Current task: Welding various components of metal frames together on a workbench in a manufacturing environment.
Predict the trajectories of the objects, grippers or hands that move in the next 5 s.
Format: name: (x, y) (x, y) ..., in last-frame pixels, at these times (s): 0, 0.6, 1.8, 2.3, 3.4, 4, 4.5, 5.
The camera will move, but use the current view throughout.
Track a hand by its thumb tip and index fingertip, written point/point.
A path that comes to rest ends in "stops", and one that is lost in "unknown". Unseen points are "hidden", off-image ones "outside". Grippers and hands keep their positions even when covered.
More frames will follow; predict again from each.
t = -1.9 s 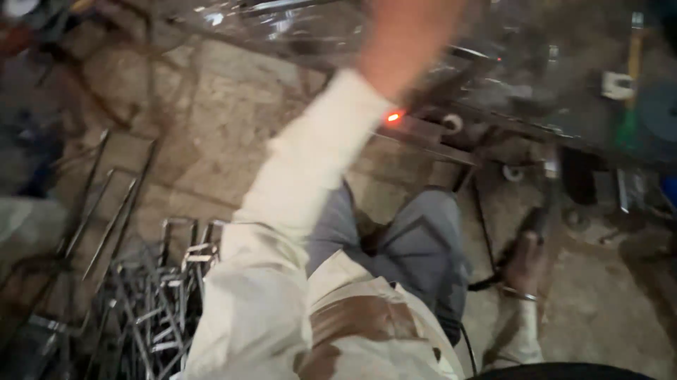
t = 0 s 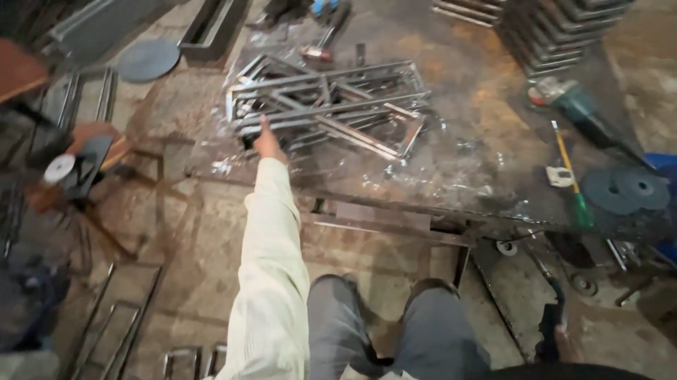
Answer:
welding torch: hidden (539, 291) (493, 306) (473, 316) (467, 278) (466, 272) stops
rectangular metal frame with crossbar: (328, 97) (320, 94) (378, 156) (374, 225) (393, 265) (395, 269) (393, 266) (391, 265)
left hand: (262, 114)/(272, 134) (263, 111)/(270, 121) (285, 138)/(297, 158) (280, 187)/(291, 212) (259, 260)/(286, 281) (264, 264)/(288, 285) (260, 262)/(284, 284) (257, 260)/(282, 283)

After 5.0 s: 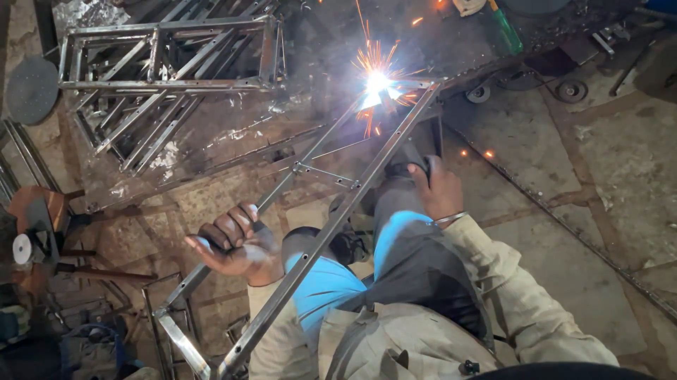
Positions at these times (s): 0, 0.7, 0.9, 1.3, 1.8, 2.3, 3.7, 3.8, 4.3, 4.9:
welding torch: (409, 145) (410, 149) (409, 149) (410, 149) (442, 162) (445, 161) (446, 167) (443, 161) (446, 150) (446, 144)
rectangular metal frame with crossbar: (322, 179) (322, 179) (322, 179) (270, 153) (256, 130) (198, 99) (273, 86) (263, 88) (282, 94) (283, 95)
left hand: (185, 242)/(225, 247) (184, 239)/(223, 246) (184, 238)/(224, 246) (174, 221)/(204, 226) (199, 197)/(212, 197) (9, 175)/(52, 171) (290, 61)/(265, 46) (263, 69)/(240, 61) (264, 75)/(242, 85) (275, 78)/(245, 68)
right hand: (411, 166)/(426, 160) (411, 168)/(424, 160) (411, 168)/(426, 162) (422, 177)/(435, 172) (447, 188)/(450, 187) (450, 188)/(454, 195) (451, 193)/(453, 200) (452, 190)/(454, 200) (453, 180)/(451, 186) (451, 174)/(451, 180)

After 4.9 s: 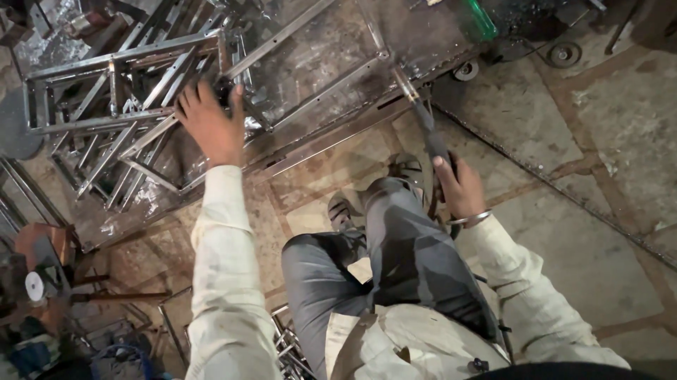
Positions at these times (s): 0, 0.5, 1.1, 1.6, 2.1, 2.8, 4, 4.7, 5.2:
left hand: (239, 85)/(206, 79) (392, 130)/(360, 115) (420, 128)/(382, 134) (420, 130)/(378, 134) (421, 130)/(378, 140) (422, 130)/(380, 142) (423, 131)/(380, 145) (422, 132)/(377, 148) (422, 132)/(379, 138)
right hand: (437, 158)/(440, 163) (432, 156)/(435, 161) (425, 155)/(431, 162) (423, 154)/(424, 156) (424, 155)/(427, 155) (424, 156)/(428, 164) (423, 156)/(422, 164) (425, 156)/(426, 164) (425, 156)/(426, 160)

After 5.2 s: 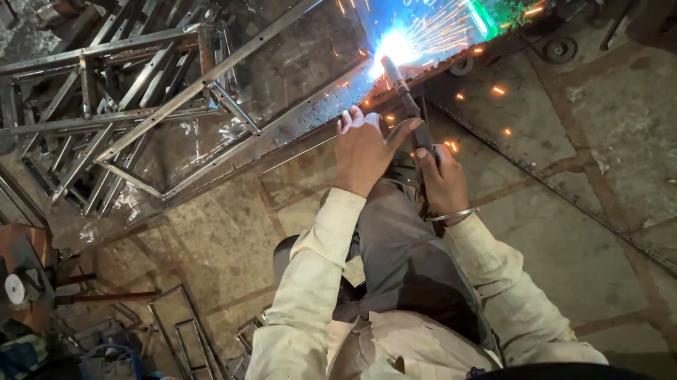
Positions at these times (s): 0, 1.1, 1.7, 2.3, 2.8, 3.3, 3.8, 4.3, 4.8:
welding torch: (415, 118) (395, 64) (389, 61) (389, 58) (389, 61) (389, 60) (390, 57) (444, 76) (276, 136)
left hand: (418, 124)/(374, 130) (392, 104)/(366, 115) (387, 101)/(372, 126) (389, 100)/(371, 121) (389, 100)/(372, 112) (390, 100)/(374, 111) (390, 100)/(376, 113) (384, 106)/(366, 93) (256, 151)/(274, 132)
right hand: (421, 149)/(423, 152) (404, 102)/(403, 111) (398, 98)/(397, 116) (398, 98)/(397, 104) (399, 99)/(400, 103) (398, 100)/(398, 110) (400, 99)/(397, 108) (449, 109)/(447, 105) (305, 166)/(326, 156)

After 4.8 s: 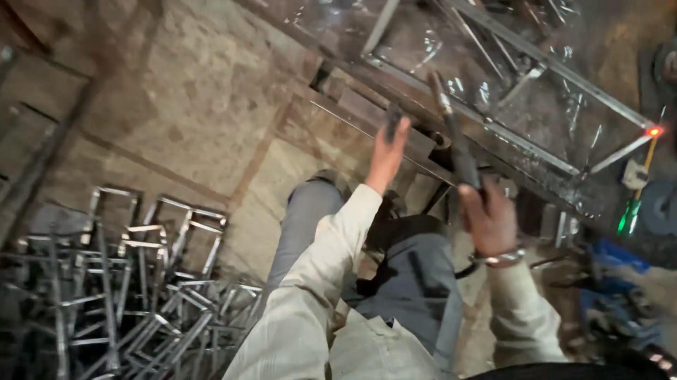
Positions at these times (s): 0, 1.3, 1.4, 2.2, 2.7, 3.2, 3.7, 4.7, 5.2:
welding torch: (458, 148) (420, 120) (421, 120) (425, 120) (425, 121) (424, 122) (447, 95) (440, 80) (450, 77)
left hand: (404, 127)/(401, 122) (410, 125)/(424, 101) (411, 125)/(427, 102) (412, 123)/(437, 104) (417, 125)/(437, 109) (413, 122)/(432, 102) (447, 124)/(430, 92) (437, 118)/(435, 111) (443, 114)/(439, 105)
right hand: (466, 189)/(466, 193) (417, 154)/(426, 152) (418, 154)/(426, 152) (421, 153)/(434, 149) (418, 153)/(432, 147) (421, 153)/(434, 145) (443, 140)/(447, 139) (438, 117)/(442, 132) (447, 117)/(450, 126)

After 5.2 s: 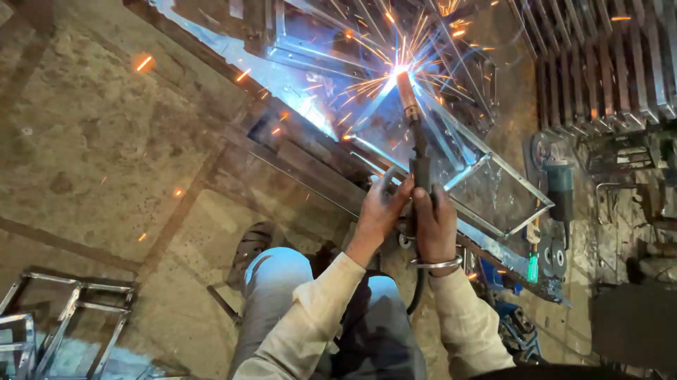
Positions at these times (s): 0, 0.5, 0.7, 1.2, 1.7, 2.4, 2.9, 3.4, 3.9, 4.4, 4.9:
welding torch: (419, 153) (419, 152) (419, 153) (420, 154) (430, 156) (429, 252) (411, 244) (401, 237) (395, 224) stops
rectangular metal frame with crossbar: (464, 173) (464, 173) (464, 173) (464, 173) (464, 173) (464, 173) (502, 143) (662, 219) (533, 214) (533, 217) (545, 217)
left hand: (410, 183)/(393, 168) (409, 184)/(391, 166) (409, 186)/(391, 166) (410, 186)/(389, 167) (406, 185)/(385, 163) (340, 47)/(322, 48) (330, 12)/(344, 21) (444, 98)/(431, 136) (429, 202)/(412, 228) (428, 201)/(412, 228) (430, 193)/(416, 222)
right hand: (419, 188)/(416, 194) (418, 187)/(415, 193) (419, 190)/(413, 194) (418, 190)/(413, 199) (428, 195)/(424, 189) (431, 269)/(420, 271) (410, 265)/(399, 271) (399, 255)/(389, 260) (393, 241)/(390, 245) (400, 236)/(398, 239) (394, 239)/(395, 240)

